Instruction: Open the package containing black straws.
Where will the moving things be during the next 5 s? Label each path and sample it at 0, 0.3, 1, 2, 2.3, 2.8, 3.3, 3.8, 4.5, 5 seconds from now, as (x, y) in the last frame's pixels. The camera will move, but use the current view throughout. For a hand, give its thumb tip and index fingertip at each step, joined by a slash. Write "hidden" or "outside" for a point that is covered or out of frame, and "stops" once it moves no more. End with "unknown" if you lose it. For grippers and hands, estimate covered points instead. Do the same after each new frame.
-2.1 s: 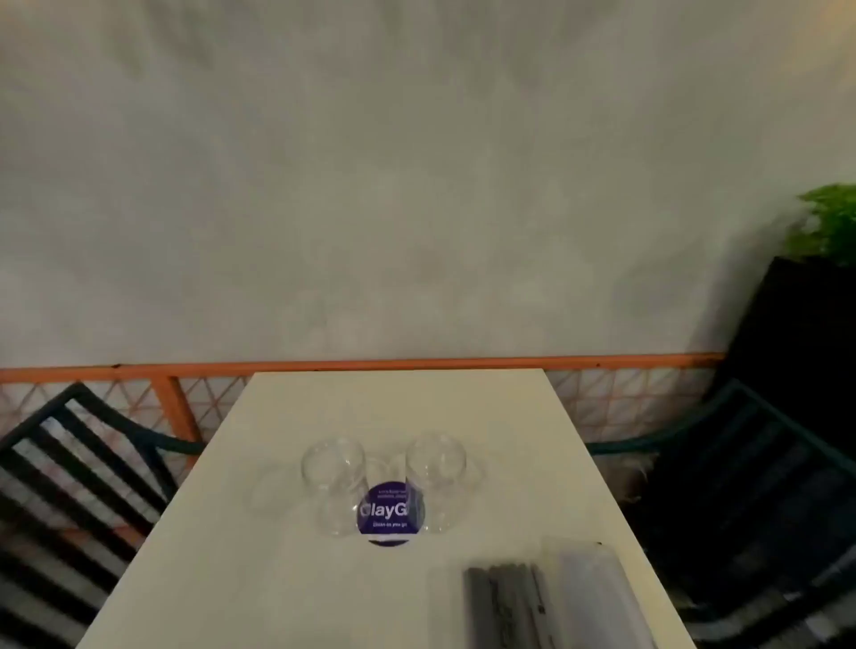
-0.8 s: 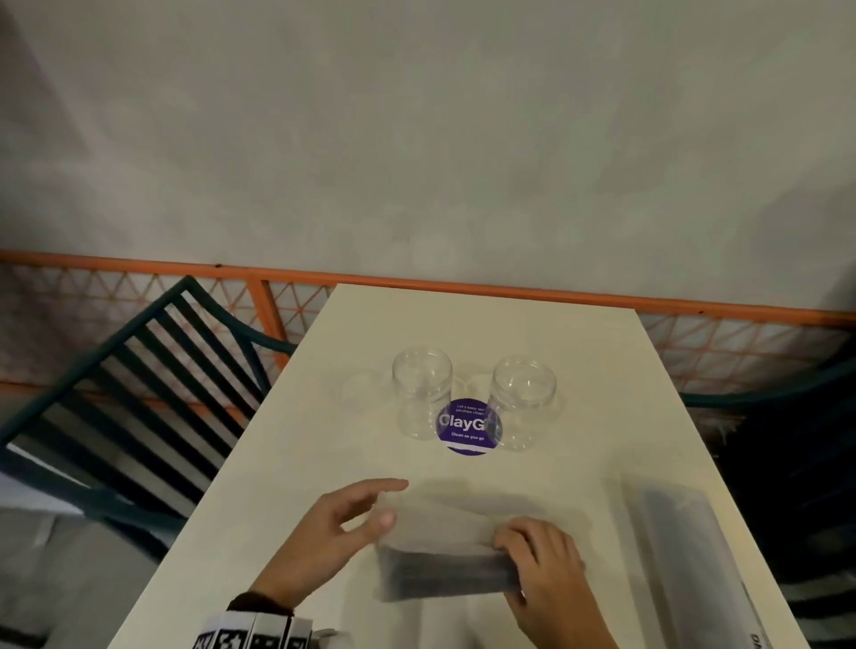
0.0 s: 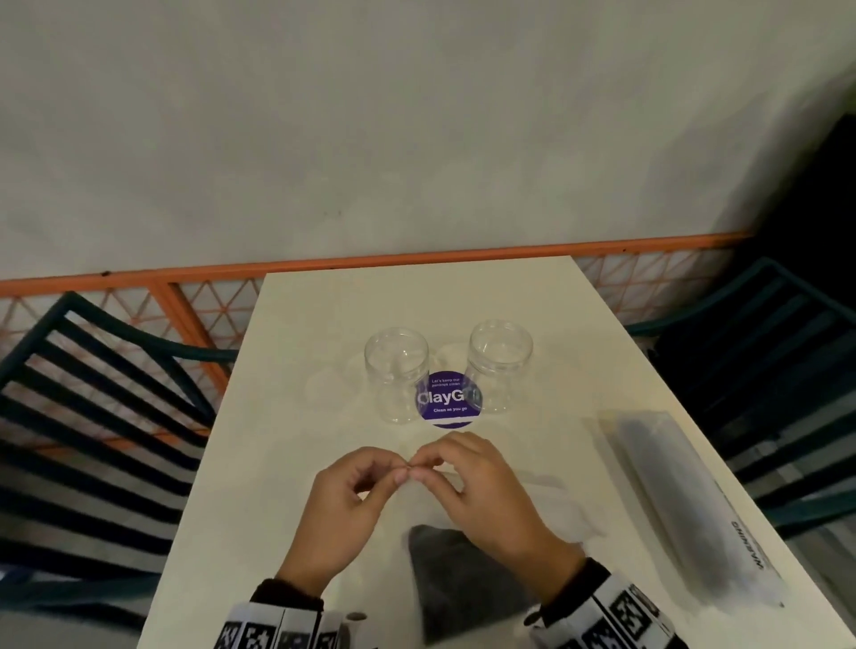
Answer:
bundle of black straws: (471, 583) (478, 579) (469, 528) (477, 540) (479, 549) (447, 536) (466, 549) (457, 522) (467, 494) (461, 485)
translucent plastic bag marked L: (468, 559) (467, 547) (471, 486) (474, 506) (474, 511) (442, 488) (461, 495) (450, 487) (458, 464) (456, 455)
left hand: (409, 470)/(413, 474) (403, 462)/(407, 462) (355, 430)/(365, 434) (476, 438)/(461, 455) (485, 436)/(484, 441) (369, 468)/(375, 413) (400, 459)/(391, 438) (366, 464)/(362, 435) (381, 455)/(365, 435) (400, 457)/(377, 432)
right hand: (413, 474)/(406, 466) (453, 469)/(449, 476) (579, 439)/(578, 448) (531, 431)/(537, 433) (516, 417)/(528, 407) (522, 421)/(529, 410) (523, 431)/(497, 418) (529, 415)/(526, 412) (536, 413)/(505, 399) (530, 407)/(522, 404)

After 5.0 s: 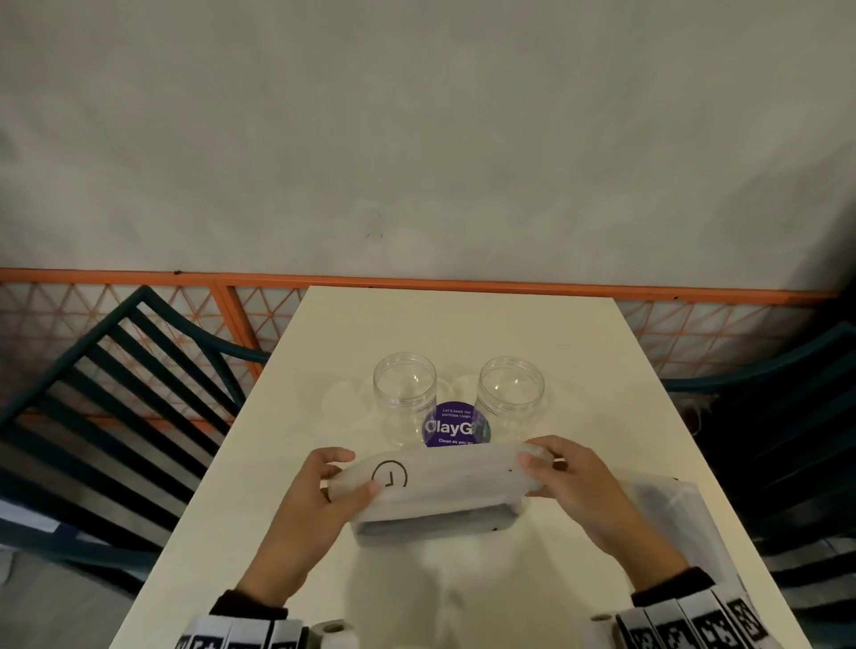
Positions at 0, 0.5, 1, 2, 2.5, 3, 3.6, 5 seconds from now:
bundle of black straws: (436, 523) (445, 507) (423, 543) (444, 534) (446, 506) (445, 532) (434, 561) (444, 568)
translucent plastic bag marked L: (436, 491) (443, 472) (437, 496) (438, 507) (443, 508) (434, 509) (434, 525) (447, 549)
left hand: (376, 483)/(359, 455) (377, 460)/(342, 438) (369, 475)/(379, 474) (356, 485)/(353, 482) (362, 482)/(375, 501) (341, 485)/(347, 497) (367, 497)/(347, 471) (378, 504)/(395, 510)
right hand: (521, 454)/(513, 449) (528, 446)/(518, 438) (519, 464)/(499, 466) (509, 480)/(515, 444) (509, 480)/(504, 485) (522, 467)/(500, 478) (510, 506)/(521, 485) (558, 535)/(568, 542)

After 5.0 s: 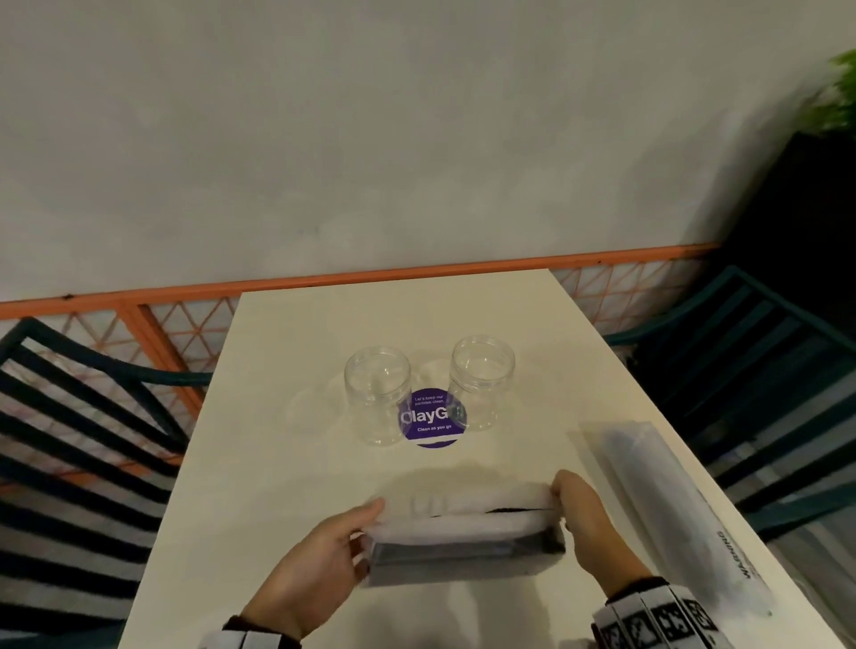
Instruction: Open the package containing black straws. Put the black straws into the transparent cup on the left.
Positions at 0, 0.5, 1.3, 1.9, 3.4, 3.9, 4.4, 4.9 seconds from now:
bundle of black straws: (463, 551) (452, 552) (440, 523) (428, 487) (457, 490) (462, 499) (477, 474) (484, 462)
translucent plastic bag marked L: (461, 533) (450, 533) (451, 544) (439, 461) (468, 491) (460, 499) (465, 480) (456, 478)
left hand: (387, 506)/(404, 507) (378, 500)/(361, 485) (370, 558)/(384, 493) (416, 493)/(421, 423) (394, 475)/(402, 481) (412, 479)/(401, 486) (431, 468)/(424, 435) (436, 472)/(427, 460)
right hand: (556, 493)/(570, 497) (510, 506)/(510, 507) (497, 538)/(456, 470) (408, 515)/(400, 444) (477, 478)/(471, 460) (475, 480)/(479, 444) (492, 475)/(489, 444) (464, 486)/(463, 427)

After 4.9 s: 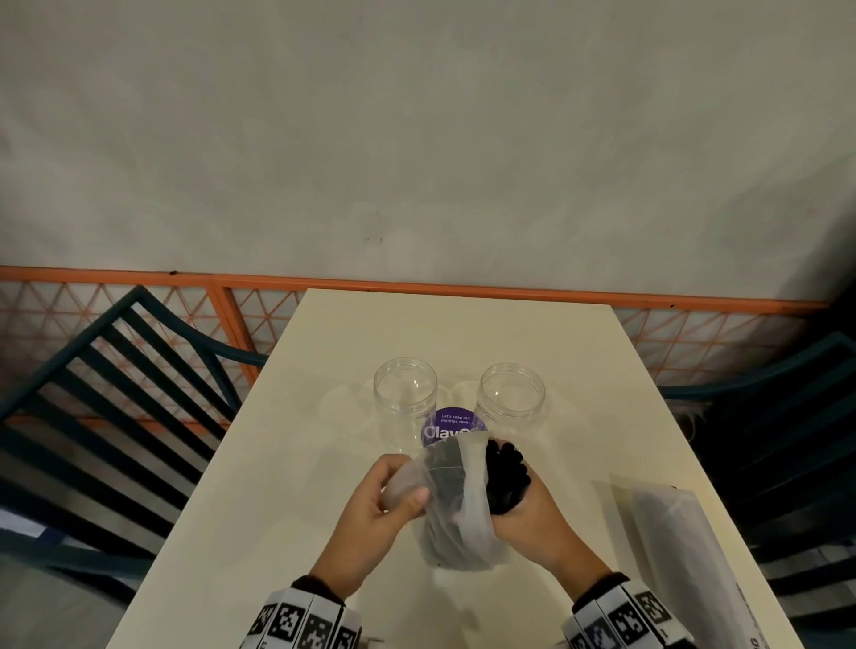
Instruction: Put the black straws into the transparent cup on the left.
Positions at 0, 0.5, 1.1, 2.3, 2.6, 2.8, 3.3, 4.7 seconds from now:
bundle of black straws: (484, 492) (468, 481) (465, 483) (430, 454) (434, 434) (431, 430) (458, 432) (467, 460)
translucent plastic bag marked L: (451, 502) (428, 507) (418, 520) (435, 519) (439, 504) (432, 500) (454, 505) (458, 525)
left hand: (428, 491)/(426, 478) (395, 480)/(413, 469) (387, 472)/(382, 475) (403, 473)/(373, 467) (420, 488)/(406, 487) (420, 487)/(405, 486) (444, 506)/(456, 496) (478, 447)/(478, 424)
right hand: (459, 512)/(470, 453) (447, 525)/(463, 456) (438, 555)/(447, 468) (476, 502)/(474, 489) (466, 487)/(475, 483) (440, 527)/(453, 475) (470, 491)/(478, 486) (453, 521)/(457, 472)

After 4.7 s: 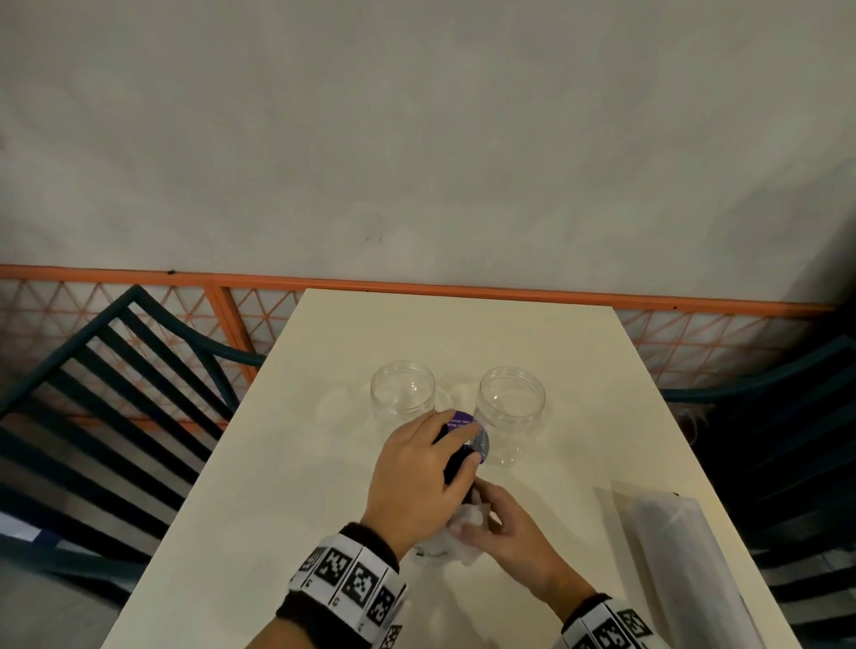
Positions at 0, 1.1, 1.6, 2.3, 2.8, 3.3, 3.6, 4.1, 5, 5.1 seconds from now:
bundle of black straws: (464, 468) (464, 486) (443, 368) (435, 355) (436, 357) (424, 365) (418, 383) stops
translucent plastic bag marked L: (455, 535) (447, 529) (510, 358) (471, 297) (473, 298) (464, 295) (434, 322) (420, 335) (405, 339) (396, 369)
left hand: (476, 457)/(476, 432) (476, 437)/(477, 411) (427, 375)/(398, 304) (446, 392)/(397, 357) (439, 386)/(399, 358) (433, 386)/(396, 362) (440, 404)/(404, 359) (418, 408)/(369, 333) (418, 381)/(413, 379) (428, 412)/(412, 416)
right hand: (450, 532)/(454, 480) (451, 520)/(450, 484) (501, 371)/(499, 338) (455, 347)/(441, 323) (448, 344)/(437, 326) (426, 354)/(419, 343) (425, 394)/(411, 384) (409, 361)/(436, 297) (434, 404)/(457, 320) (452, 423)/(469, 374)

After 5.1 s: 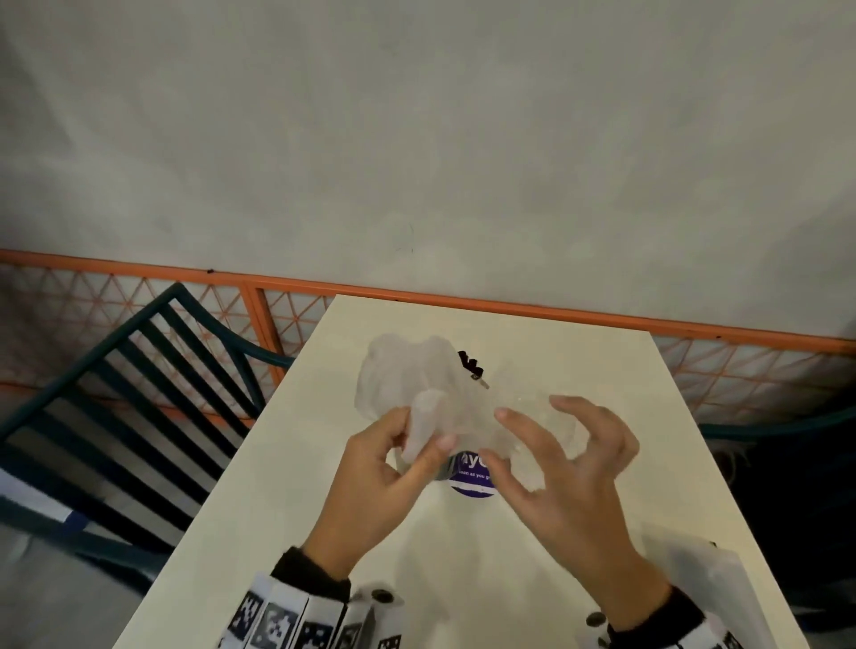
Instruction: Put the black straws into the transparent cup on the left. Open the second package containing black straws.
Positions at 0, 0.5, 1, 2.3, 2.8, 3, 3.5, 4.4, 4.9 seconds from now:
translucent plastic bag marked L: (423, 395) (485, 567) (463, 624) (310, 608) (295, 580) (290, 617) (325, 608) (313, 606) (313, 606)
frosted straw package with warning label: (706, 582) (706, 582) (706, 582) (706, 582) (706, 582) (706, 582) (706, 582) (672, 644) (550, 620)
left hand: (454, 445)/(436, 444) (374, 540)/(399, 534) (385, 640)/(412, 592) (214, 608)/(216, 607) (191, 616)/(162, 632) outside (330, 647)/(326, 599) (506, 635)/(510, 628) (481, 574)/(469, 559)
right hand: (477, 455)/(498, 405) (571, 527)/(594, 544) (512, 601)/(506, 577) (443, 592)/(431, 566) (416, 614)/(407, 598) outside/(349, 619) outside outside/(713, 644) outside/(585, 601)

